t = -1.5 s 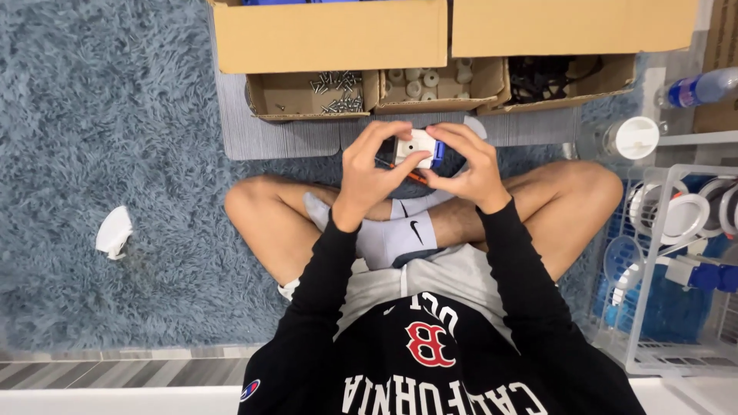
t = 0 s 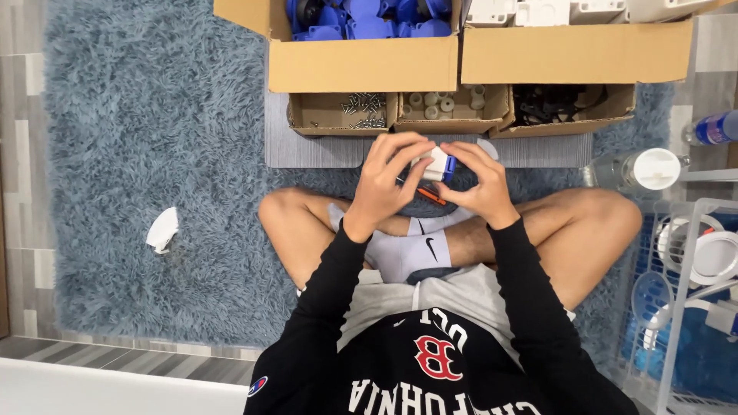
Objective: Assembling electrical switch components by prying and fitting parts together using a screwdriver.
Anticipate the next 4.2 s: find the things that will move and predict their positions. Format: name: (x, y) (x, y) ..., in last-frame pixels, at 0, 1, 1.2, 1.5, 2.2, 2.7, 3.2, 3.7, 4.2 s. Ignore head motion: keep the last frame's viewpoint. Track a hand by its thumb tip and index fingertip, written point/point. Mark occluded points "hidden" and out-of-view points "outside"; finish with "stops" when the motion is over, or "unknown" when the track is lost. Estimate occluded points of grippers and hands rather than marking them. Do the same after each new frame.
orange-handled screwdriver: (419, 190) (429, 197) (431, 198) (429, 197) (466, 221) (532, 206) (532, 204) (530, 204) (524, 205)
left hand: (430, 156)/(436, 142) (440, 201)/(446, 188) (437, 202)/(443, 191) (431, 207)/(436, 196) (470, 238)/(477, 221) (444, 186)/(437, 155) (446, 188)/(437, 158) (445, 186)/(437, 158) (436, 188)/(434, 155)
right hand: (436, 182)/(442, 146) (449, 199)/(469, 159) (464, 218)/(477, 189) (470, 219)/(474, 200) (487, 234)/(490, 219) (586, 215)/(587, 211) (585, 207)/(587, 203) (577, 205)/(571, 202) (564, 210)/(559, 201)

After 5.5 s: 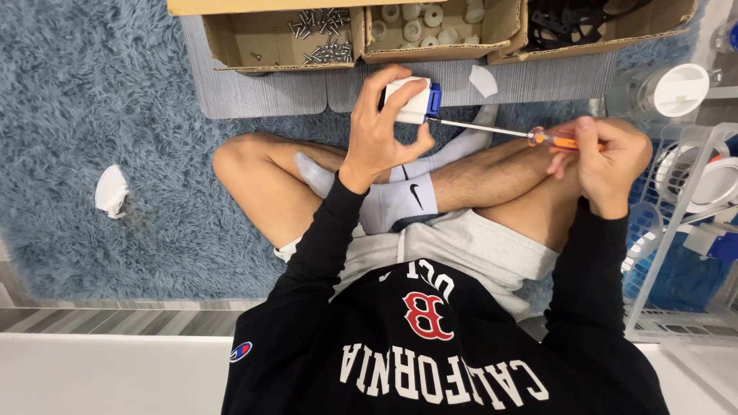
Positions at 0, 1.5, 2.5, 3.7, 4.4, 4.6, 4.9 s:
white and blue electrical switch housing: (413, 101) (408, 95) (404, 82) (417, 98) (416, 114) stops
left hand: (426, 123)/(422, 83) (424, 120)/(418, 80) (422, 116)/(432, 103) (420, 117)/(416, 68) (408, 120)/(418, 105) (413, 122)/(427, 100) (439, 131)/(432, 96)
right hand: (580, 123)/(562, 129) (571, 132)/(579, 120) (577, 139)/(576, 131) (601, 147)/(601, 141) (596, 143)/(598, 137) (593, 141)/(593, 137) (584, 136)/(576, 135)

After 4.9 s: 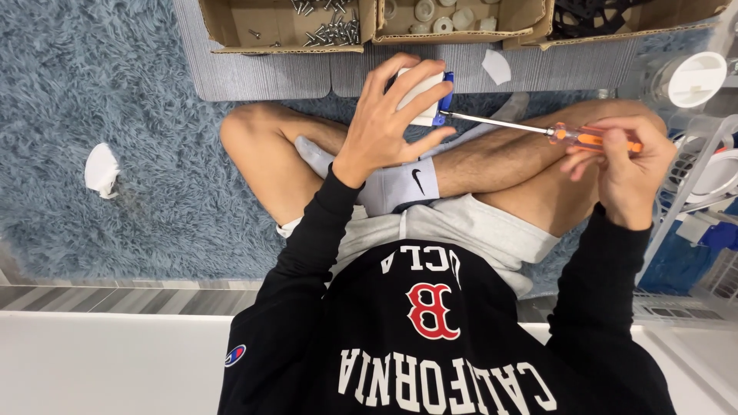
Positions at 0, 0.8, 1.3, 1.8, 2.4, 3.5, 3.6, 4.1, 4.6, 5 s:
left hand: (453, 124)/(449, 86) (448, 121)/(445, 87) (440, 115)/(446, 87) stops
right hand: (607, 131)/(598, 129) (590, 128)/(585, 127) (604, 125)/(583, 126) (583, 144)/(602, 125) (588, 141)/(603, 126) (598, 130)/(602, 123) (594, 142)/(609, 128) (595, 139)/(605, 127) (586, 148)/(599, 128) (603, 128)/(591, 123)

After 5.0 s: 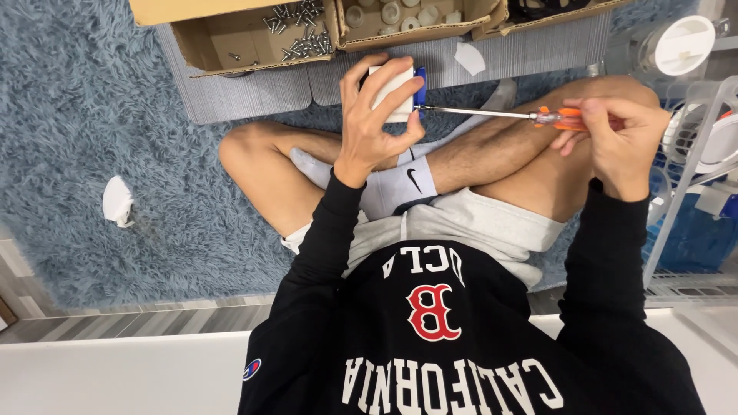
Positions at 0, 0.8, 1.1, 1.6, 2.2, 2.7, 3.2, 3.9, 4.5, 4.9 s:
orange-handled screwdriver: (528, 116) (536, 112) (538, 109) (557, 101) (560, 95) (555, 108) (544, 116) (534, 115) (526, 115) (524, 115)
left hand: (417, 112)/(423, 82) (423, 104)/(430, 97) (393, 95)/(395, 91) (331, 52)/(322, 60) (435, 118)/(397, 53) (424, 107)/(413, 69) (412, 104)/(409, 99) (419, 114)/(422, 97) stops
right hand: (584, 103)/(572, 100) (585, 127)/(593, 113) (590, 125)/(598, 111) (605, 127)/(616, 109) (644, 101)/(646, 91) (638, 108)/(642, 102) (624, 116)/(627, 109) (612, 113)/(616, 106) (585, 111)/(581, 110) (566, 132)/(587, 111)

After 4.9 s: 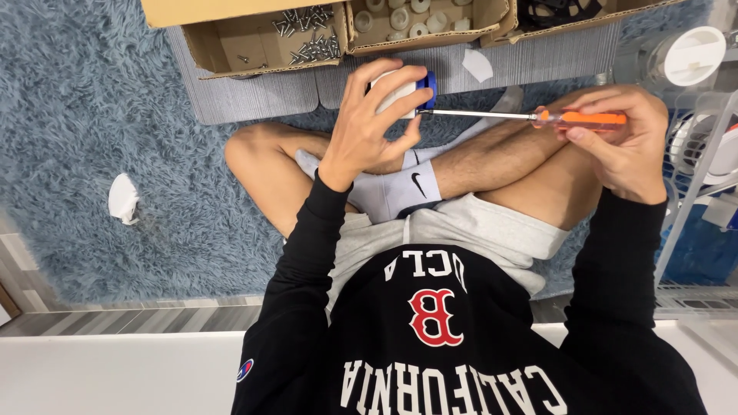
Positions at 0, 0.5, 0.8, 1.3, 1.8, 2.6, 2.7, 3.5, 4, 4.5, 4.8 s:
right hand: (568, 134)/(590, 114) (584, 108)/(576, 110) (568, 131)/(581, 115) (576, 118)/(580, 111) (581, 113)/(567, 106) (586, 108)/(578, 109) (582, 117)/(589, 107) (568, 134)/(601, 90) (576, 124)/(592, 112) (583, 114)/(587, 107) (577, 127)/(591, 113)

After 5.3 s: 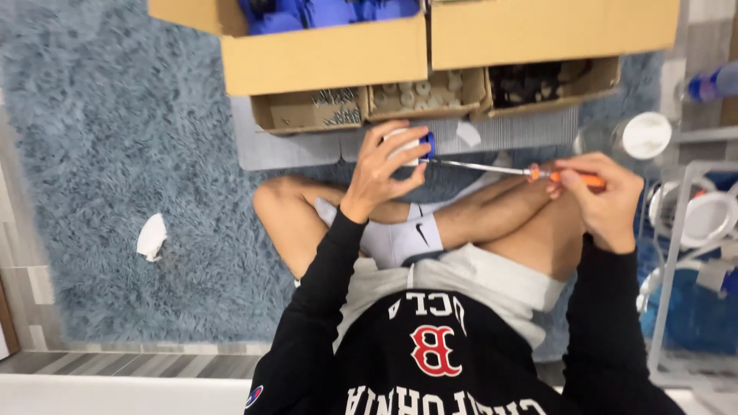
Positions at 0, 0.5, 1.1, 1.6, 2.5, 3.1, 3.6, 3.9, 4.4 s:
white and blue electrical switch housing: (409, 146) (393, 153) (367, 163) (367, 163) (396, 151) (403, 156) (405, 157) stops
orange-handled screwdriver: (519, 172) (517, 184) (509, 188) (507, 197) (539, 185) (526, 190) (517, 185) stops
left hand: (422, 161)/(428, 148) (429, 175)/(431, 159) (388, 173)/(384, 166) (322, 110)/(304, 97) (422, 164)/(404, 124) (423, 172)/(418, 165) (426, 175)/(426, 160) stops
right hand: (563, 173)/(562, 165) (560, 187)/(559, 180) (552, 191)/(546, 187) (552, 199)/(547, 196) (589, 197)/(603, 189) (577, 192)/(589, 189) (563, 186)/(577, 182) (567, 178)/(568, 178) (544, 196)/(560, 180)

